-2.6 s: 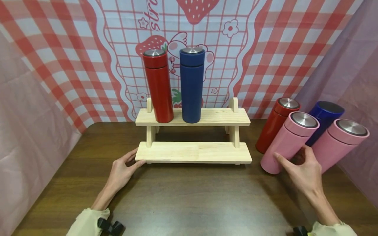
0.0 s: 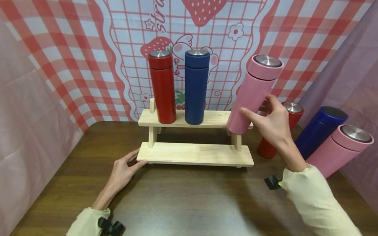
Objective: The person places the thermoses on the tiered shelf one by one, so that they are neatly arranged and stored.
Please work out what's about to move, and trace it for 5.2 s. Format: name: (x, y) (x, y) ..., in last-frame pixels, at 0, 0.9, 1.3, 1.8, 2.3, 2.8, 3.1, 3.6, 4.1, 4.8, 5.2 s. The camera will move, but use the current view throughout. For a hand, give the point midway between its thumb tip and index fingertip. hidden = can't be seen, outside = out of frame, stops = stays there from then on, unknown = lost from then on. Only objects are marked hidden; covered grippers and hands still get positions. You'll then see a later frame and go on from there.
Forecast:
pink thermos with silver top: (253, 94) (237, 88) (233, 88) stops
right hand: (252, 103) (237, 94) (234, 93) (234, 92) (243, 100) (266, 123) (277, 137) (298, 157) (328, 168) (332, 160) (329, 160)

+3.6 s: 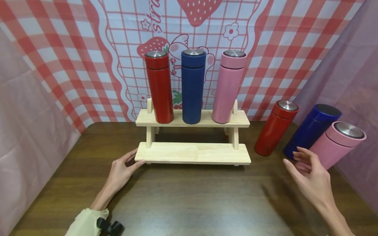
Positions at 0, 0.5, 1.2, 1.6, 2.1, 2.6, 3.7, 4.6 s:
pink thermos with silver top: (330, 149) (330, 149) (328, 151) (328, 151) (326, 152) (315, 149) (270, 137) (226, 134)
right hand: (293, 154) (323, 165) (327, 157) (323, 157) (320, 157) (310, 155) (267, 145) (227, 141)

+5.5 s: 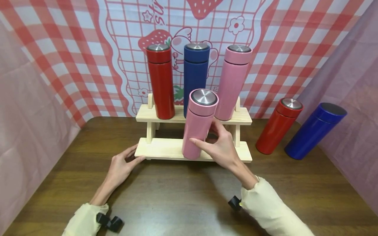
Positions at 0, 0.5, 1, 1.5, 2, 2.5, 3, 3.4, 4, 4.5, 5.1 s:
pink thermos with silver top: (198, 124) (184, 124) (168, 125) (160, 125) stops
right hand: (201, 131) (187, 130) (173, 130) (165, 130) (163, 130) (162, 130) (166, 131) (186, 136) (223, 140) (256, 143) (280, 141)

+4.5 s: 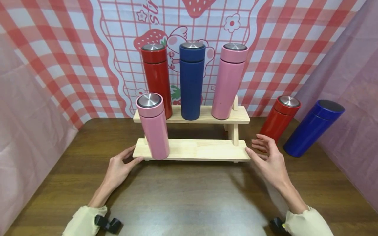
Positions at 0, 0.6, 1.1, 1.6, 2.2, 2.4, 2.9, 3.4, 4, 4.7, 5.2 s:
red thermos with silver top: (278, 123) (278, 123) (278, 123) (277, 124) (277, 123) (277, 124) (280, 126) (282, 124) (277, 123) (249, 125) (232, 126)
right hand: (254, 142) (278, 139) (282, 132) (279, 126) (279, 126) (279, 127) (282, 129) (282, 129) (277, 128) (251, 130) (234, 131)

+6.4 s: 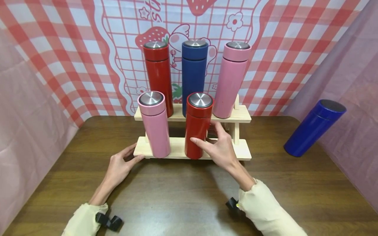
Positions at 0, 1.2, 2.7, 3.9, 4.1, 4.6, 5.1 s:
right hand: (201, 130) (210, 132) (285, 147) (317, 137) (316, 136) (315, 131) (315, 132)

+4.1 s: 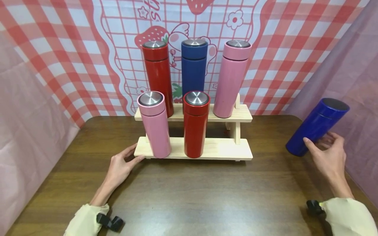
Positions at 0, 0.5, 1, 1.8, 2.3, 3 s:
glossy blue thermos with dark top: (317, 127) (317, 127) (317, 127) (318, 133) (313, 130) (278, 126)
right hand: (319, 135) (317, 131) (317, 131) (316, 137) (308, 136) (277, 133)

